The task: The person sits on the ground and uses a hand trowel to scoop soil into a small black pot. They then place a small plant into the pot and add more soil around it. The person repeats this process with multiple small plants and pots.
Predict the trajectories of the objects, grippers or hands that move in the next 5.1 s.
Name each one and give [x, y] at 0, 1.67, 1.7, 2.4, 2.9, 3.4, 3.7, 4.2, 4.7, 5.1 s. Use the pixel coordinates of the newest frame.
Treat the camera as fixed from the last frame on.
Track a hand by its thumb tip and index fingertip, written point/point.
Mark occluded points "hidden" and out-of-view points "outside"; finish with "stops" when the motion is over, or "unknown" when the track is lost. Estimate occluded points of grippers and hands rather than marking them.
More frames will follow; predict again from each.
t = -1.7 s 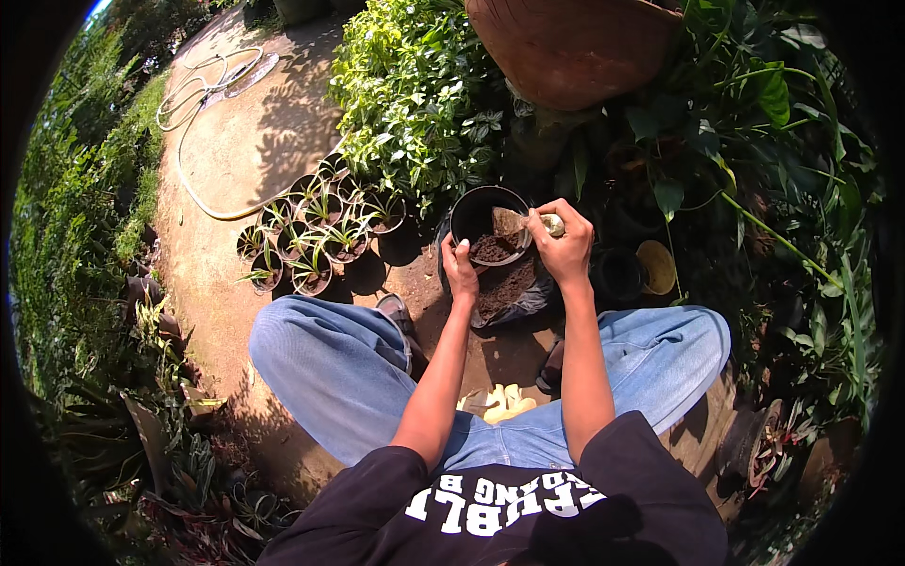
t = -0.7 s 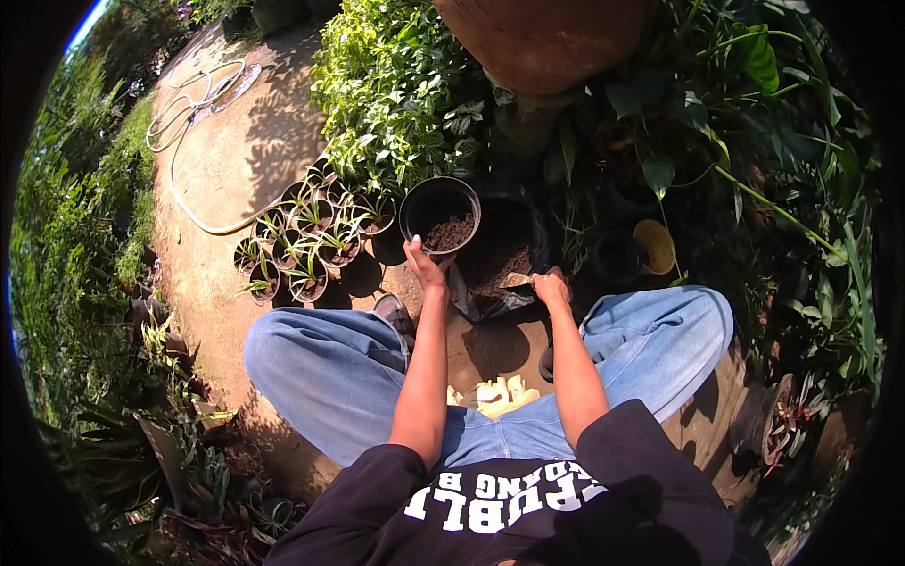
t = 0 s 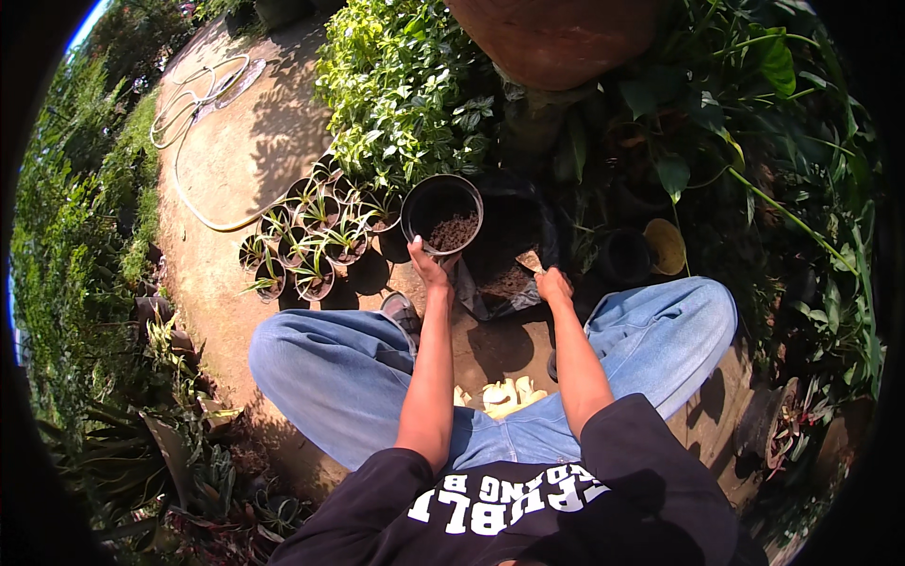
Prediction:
small black plastic pot: [441, 215] [438, 218] [439, 217] [466, 214] [482, 218] [488, 218] [487, 219] [488, 219] [474, 218] [462, 215]
hand trowel with wooden handle: [536, 267] [515, 241] [515, 240] [549, 188] [521, 209] [531, 198] [533, 196] [538, 191] [537, 195] [522, 245]
left hand: [415, 238]/[424, 231] [412, 239]/[422, 235] [414, 238]/[423, 235] [437, 230]/[442, 227] [450, 230]/[457, 230] [455, 229]/[463, 227] [453, 228]/[463, 229] [454, 229]/[462, 229] [440, 231]/[450, 228] [432, 232]/[442, 230]
right hand: [535, 275]/[547, 275] [514, 250]/[522, 248] [516, 250]/[524, 248] [562, 210]/[569, 200] [537, 228]/[541, 212] [549, 223]/[555, 207] [552, 220]/[558, 204] [552, 220]/[557, 201] [551, 219]/[554, 214] [531, 257]/[532, 261]

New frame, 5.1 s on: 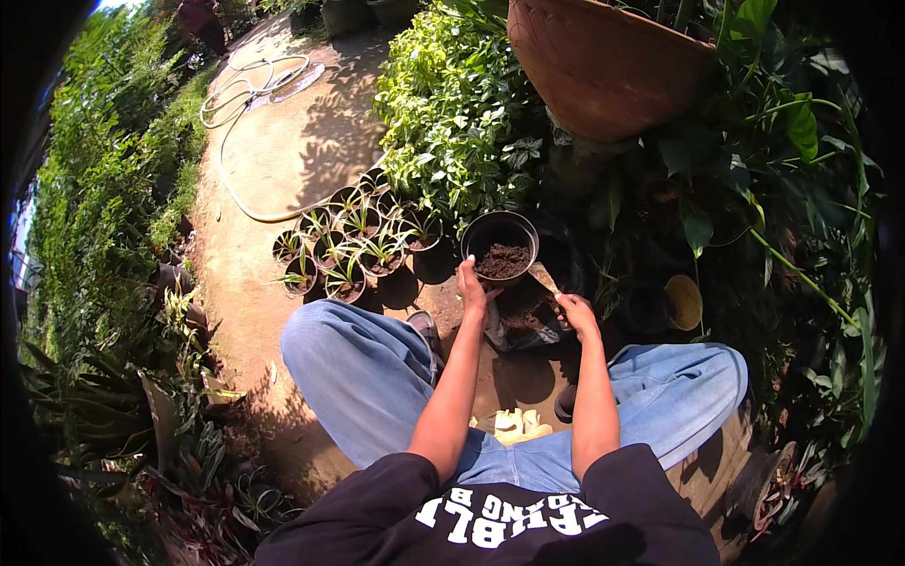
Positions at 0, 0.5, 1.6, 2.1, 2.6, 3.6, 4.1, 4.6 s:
small black plastic pot: [499, 248] [484, 247] [478, 247] [478, 243] [475, 247] [479, 249] [497, 243] [507, 243]
hand trowel with wooden handle: [550, 284] [536, 275] [530, 288] [542, 304] [539, 297] [536, 293] [558, 270] [557, 246]
left hand: [469, 258]/[477, 259] [454, 261]/[467, 260] [446, 260]/[464, 255] [450, 256]/[468, 252] [448, 260]/[464, 256] [452, 261]/[469, 259] [468, 254]/[480, 255] [479, 252]/[484, 253]
right hand: [557, 297]/[557, 301] [540, 289]/[546, 291] [533, 301]/[543, 299] [547, 321]/[555, 319] [539, 309]/[548, 309] [537, 300]/[545, 301] [566, 282]/[573, 280] [569, 260]/[575, 254]

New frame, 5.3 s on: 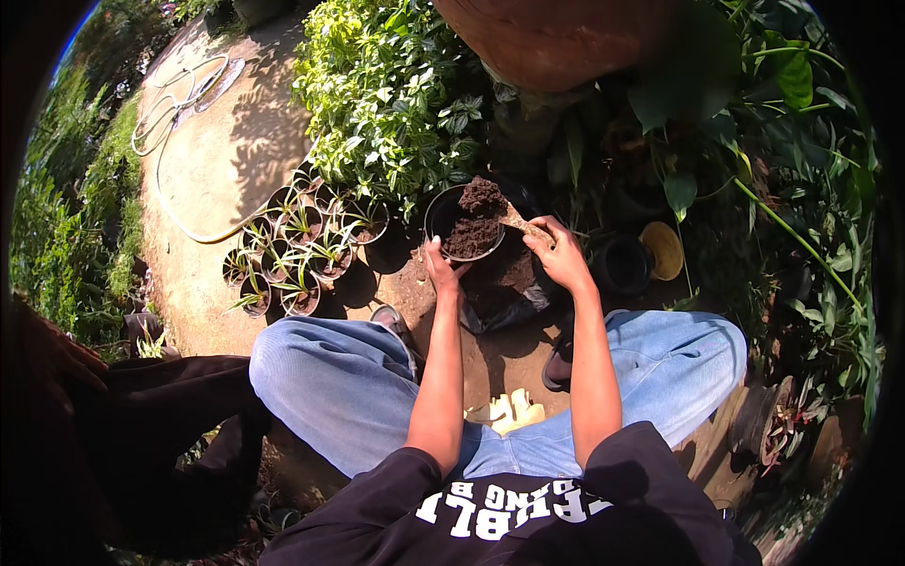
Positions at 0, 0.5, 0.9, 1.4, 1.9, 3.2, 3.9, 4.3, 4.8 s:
small black plastic pot: [465, 224] [471, 222] [470, 226] [471, 226] [471, 227] [436, 236] [410, 248] [405, 251] [433, 237]
hand trowel with wooden handle: [515, 219] [515, 224] [515, 226] [513, 228] [514, 228] [497, 281] [490, 257] [488, 248] [500, 235]
left hand: [433, 238]/[439, 234] [440, 236]/[444, 233] [436, 239]/[444, 236] [437, 239]/[446, 235] [437, 237]/[450, 235] [402, 259]/[415, 251] [379, 272]/[393, 261] [371, 282]/[383, 270] [400, 261]/[414, 251]
right hand: [527, 238]/[532, 226] [528, 240]/[533, 229] [526, 242]/[532, 230] [527, 243]/[533, 229] [531, 247]/[538, 231] [501, 291]/[510, 292] [495, 268]/[503, 267] [490, 259]/[496, 261] [508, 251]/[515, 248]

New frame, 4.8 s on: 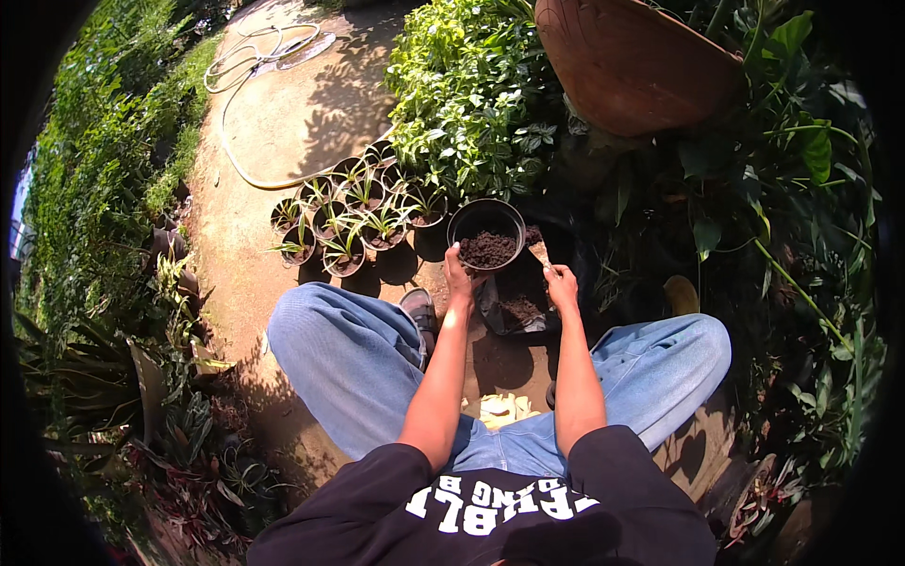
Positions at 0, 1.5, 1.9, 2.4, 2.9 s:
small black plastic pot: [486, 235] [512, 237] [505, 239] [491, 240] [480, 244]
hand trowel with wooden handle: [540, 253] [570, 232] [542, 284] [545, 287] [532, 275]
left hand: [453, 246]/[464, 244] [487, 241]/[496, 242] [473, 243]/[485, 245] [456, 245]/[471, 245] [448, 249]/[463, 249]
right hand: [545, 269]/[551, 269] [569, 259]/[578, 255] [548, 292]/[554, 291] [548, 295]/[557, 296] [534, 284]/[543, 283]

